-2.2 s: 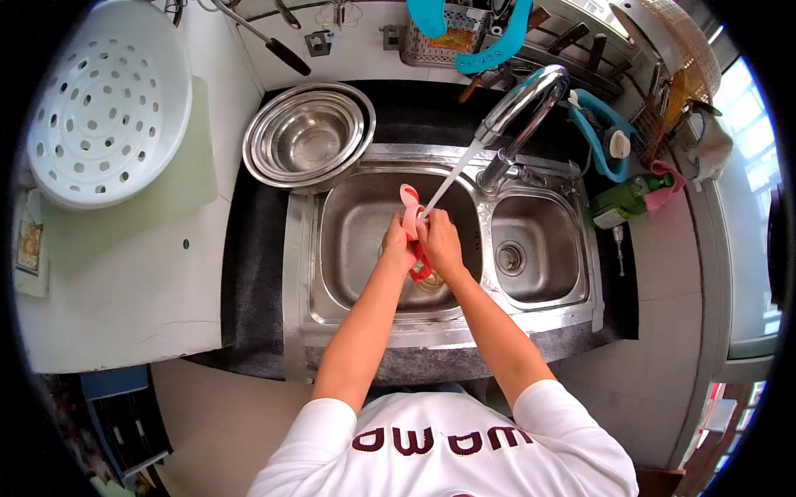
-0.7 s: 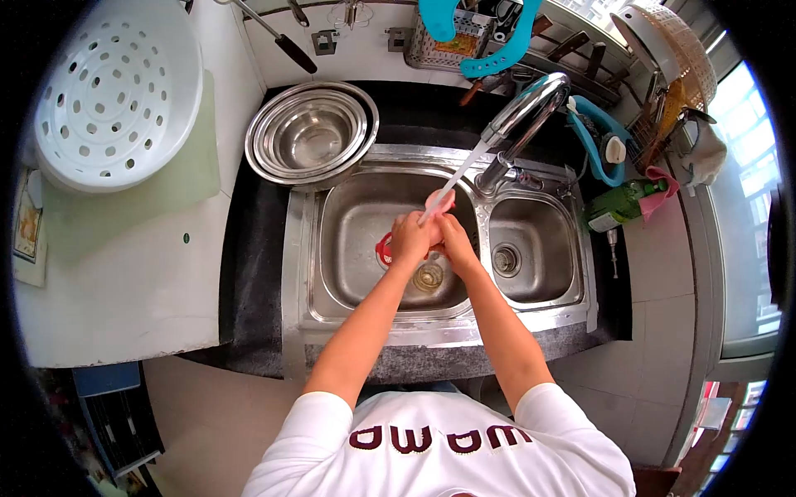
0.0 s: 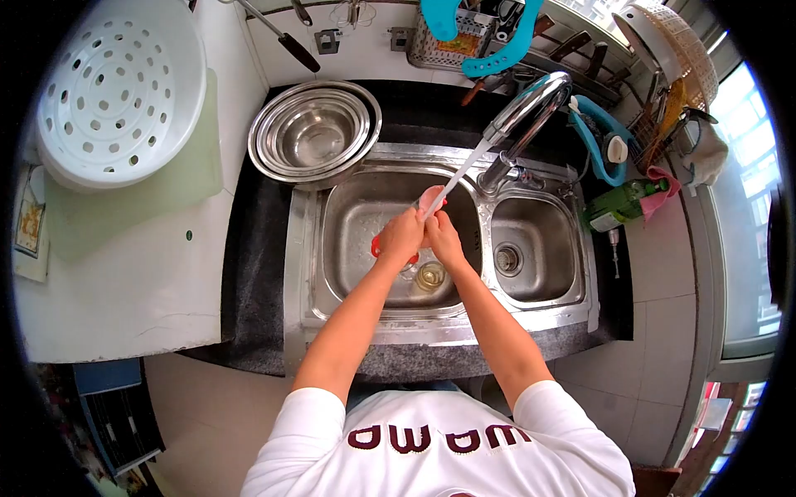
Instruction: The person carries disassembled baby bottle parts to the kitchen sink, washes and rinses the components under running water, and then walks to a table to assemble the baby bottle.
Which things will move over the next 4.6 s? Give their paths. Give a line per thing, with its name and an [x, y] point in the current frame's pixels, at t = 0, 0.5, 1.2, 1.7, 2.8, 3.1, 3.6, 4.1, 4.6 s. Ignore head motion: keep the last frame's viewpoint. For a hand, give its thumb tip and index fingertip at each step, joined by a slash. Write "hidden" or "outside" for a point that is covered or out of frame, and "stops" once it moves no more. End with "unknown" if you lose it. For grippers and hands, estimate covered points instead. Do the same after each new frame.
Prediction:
pink flip-top bottle lid: [429, 207] [407, 218] [397, 217] [380, 207] [405, 207] [413, 199] [395, 208] stops
red bottle handle ring: [387, 248] [411, 262] [408, 255] [414, 242] [425, 208] [427, 218] [404, 209] [414, 212] [417, 207]
left hand: [423, 212]/[414, 225] [399, 218]/[411, 220] [381, 205]/[404, 206] [361, 201]/[383, 193] [411, 201]/[428, 198] [419, 201]/[438, 202] [404, 196]/[420, 203] [403, 195]/[421, 202] [379, 200]/[397, 193]
right hand: [429, 213]/[429, 219] [416, 216]/[421, 211] [413, 213]/[417, 207] [403, 221]/[408, 219] [415, 194]/[424, 209] [420, 198]/[417, 209] [416, 216]/[408, 218] [427, 184]/[429, 203] [412, 220]/[423, 200]

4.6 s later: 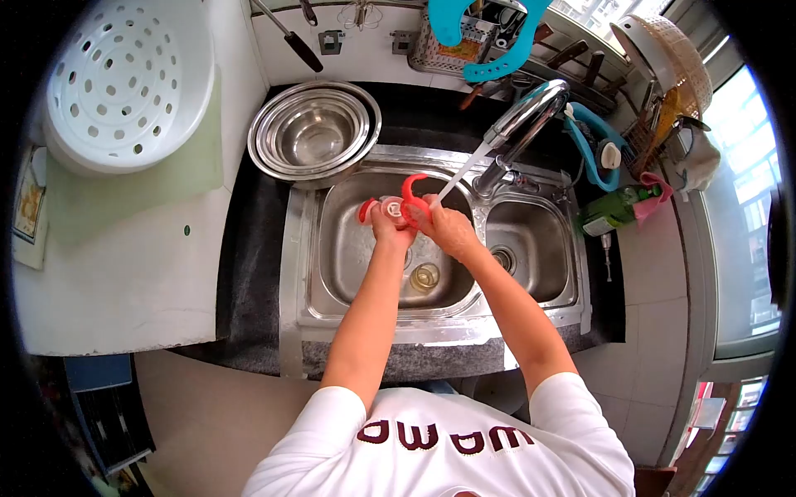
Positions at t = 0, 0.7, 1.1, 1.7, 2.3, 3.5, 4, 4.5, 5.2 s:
pink flip-top bottle lid: [388, 210] [419, 232] [421, 217] [430, 211] [404, 216] [379, 174] [398, 169] [403, 159] [409, 164]
red bottle handle ring: [415, 207] [401, 211] [454, 229] [429, 262] [378, 263] [353, 232] [370, 229] [381, 232] [381, 235]
clear baby bottle body: [425, 276] [425, 276] [425, 276] [425, 276] [425, 276] [417, 243] [425, 253] [419, 267] [439, 248]
left hand: [376, 200]/[395, 195] [412, 205]/[426, 204] [425, 205]/[436, 209] [442, 230]/[432, 211] [401, 238]/[399, 206] [381, 196]/[379, 156] [402, 195]/[398, 151] [427, 183]/[406, 159] [414, 172]/[397, 159]
right hand: [411, 220]/[421, 201] [417, 199]/[421, 186] [462, 235]/[460, 214] [526, 210]/[534, 194] [526, 192]/[537, 181] [440, 232]/[415, 229] [444, 233]/[414, 234] [410, 263]/[402, 221] [416, 252]/[418, 192]

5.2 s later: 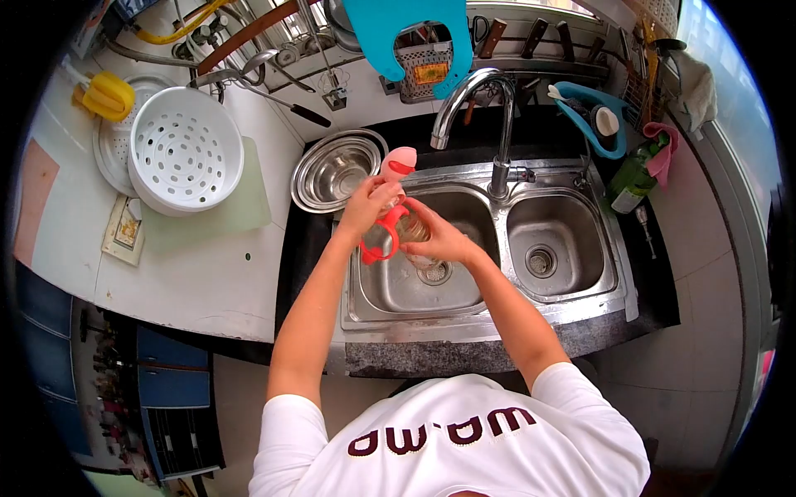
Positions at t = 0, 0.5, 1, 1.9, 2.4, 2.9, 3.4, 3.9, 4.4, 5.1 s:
pink flip-top bottle lid: [392, 181] [395, 201] [384, 185] [394, 186] [417, 205] [398, 215] [395, 220] [401, 216] [419, 212] [420, 202]
red bottle handle ring: [381, 240] [398, 250] [395, 235] [402, 240] [417, 248] [435, 251] [420, 261] [412, 261] [400, 251] [416, 259]
clear baby bottle body: [419, 241] [427, 217] [440, 264] [431, 282] [450, 293] [493, 257] [482, 228] [493, 228] [497, 270] [476, 275]
left hand: [392, 186]/[386, 180] [380, 198]/[403, 203] [376, 189]/[387, 188] [387, 185]/[386, 190] [403, 199]/[424, 208] [384, 208]/[413, 212] [382, 215]/[403, 217] [391, 217]/[409, 222] [424, 224]/[415, 202] [422, 211]/[414, 199]
right hand: [404, 248]/[404, 201] [428, 240]/[417, 198] [435, 271]/[418, 236] [424, 300]/[404, 276] [439, 306]/[424, 288] [473, 271]/[469, 234] [472, 247]/[466, 206] [478, 241]/[477, 207] [478, 275]/[484, 246] [460, 284]/[470, 243]

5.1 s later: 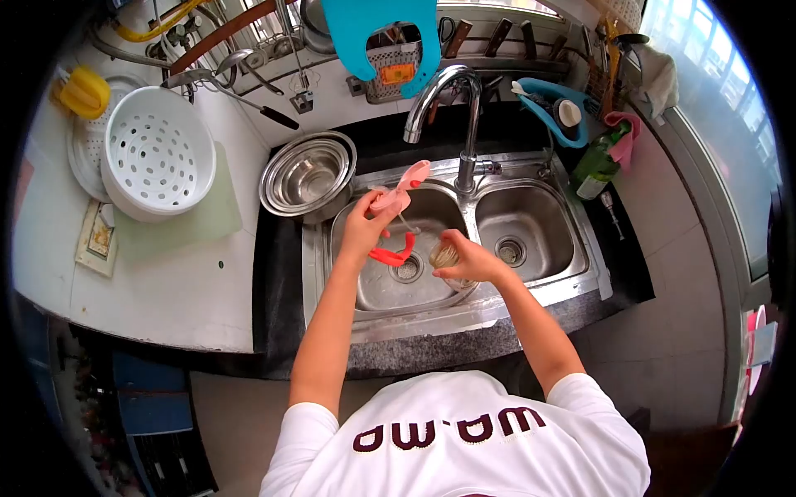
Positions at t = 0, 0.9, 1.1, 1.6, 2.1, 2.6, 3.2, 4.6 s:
pink flip-top bottle lid: [394, 196] [315, 252] [295, 283] [455, 453] outside outside outside outside
red bottle handle ring: [393, 253] [347, 306] [323, 327] [415, 473] outside outside outside outside
clear baby bottle body: [453, 265] [387, 341] [348, 378] [417, 484] outside outside outside outside
left hand: [397, 205]/[387, 195] [309, 264]/[312, 258] [290, 299]/[294, 287] [434, 456]/[447, 447] outside outside outside outside
right hand: [438, 275]/[443, 235] [384, 348]/[359, 302] [344, 389]/[337, 329] [407, 493]/[440, 471] outside outside outside outside

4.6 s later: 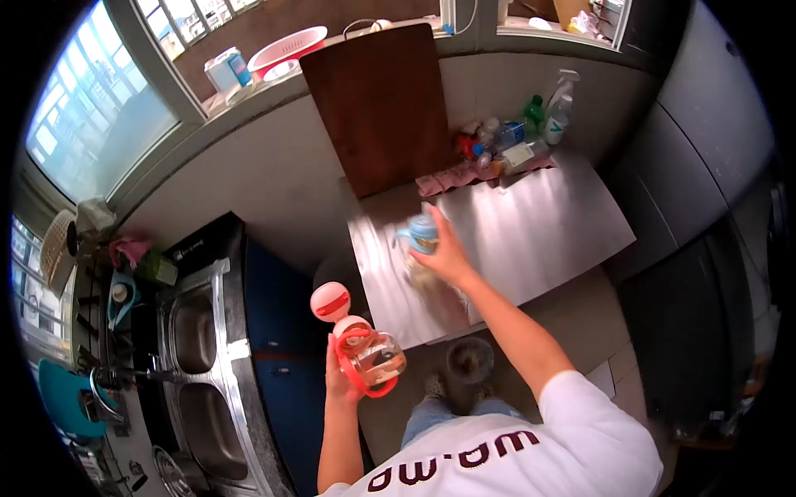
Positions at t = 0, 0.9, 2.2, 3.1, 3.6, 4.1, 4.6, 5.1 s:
pink flip-top bottle lid: [345, 322] [680, 426] hidden hidden hidden hidden hidden hidden
red bottle handle ring: [358, 360] [663, 442] hidden hidden hidden hidden hidden hidden
clear baby bottle body: [377, 358] [660, 450] hidden hidden hidden hidden hidden hidden
baby bottle with blue lid: [422, 246] outside hidden hidden hidden hidden hidden hidden
left hand: [329, 336]/[365, 329] [684, 425]/[679, 437] unknown
right hand: [416, 254]/[435, 207] outside unknown

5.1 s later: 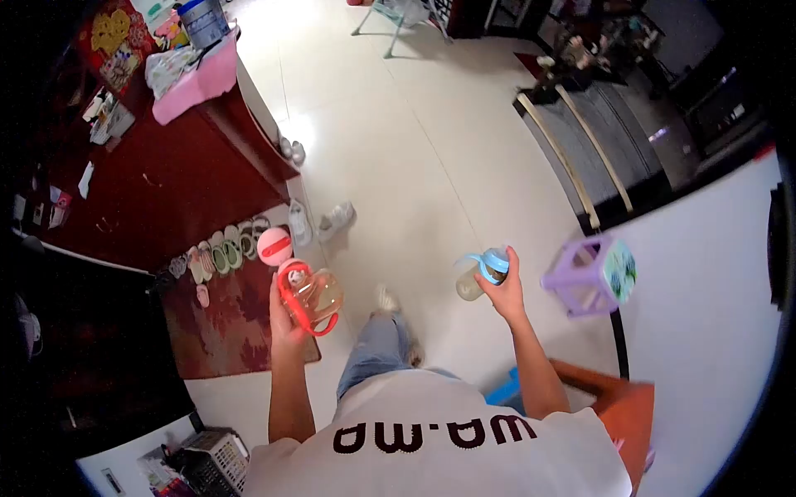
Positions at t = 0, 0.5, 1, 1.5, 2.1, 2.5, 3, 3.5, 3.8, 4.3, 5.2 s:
pink flip-top bottle lid: [289, 266] [334, 63] [314, 16] outside outside outside outside outside outside outside outside
red bottle handle ring: [302, 298] [341, 78] [322, 21] outside outside outside outside outside outside outside outside
clear baby bottle body: [320, 294] [354, 76] [331, 20] outside outside outside outside outside outside outside outside
baby bottle with blue lid: [484, 273] [474, 106] [398, 11] outside outside outside outside outside outside stops
left hand: [278, 272]/[303, 267] [324, 66]/[340, 65] [309, 17]/[319, 17] outside outside outside outside outside outside outside outside
right hand: [475, 273]/[507, 244] [467, 103]/[486, 92] [395, 10]/[402, 3] outside outside outside outside outside outside outside outside

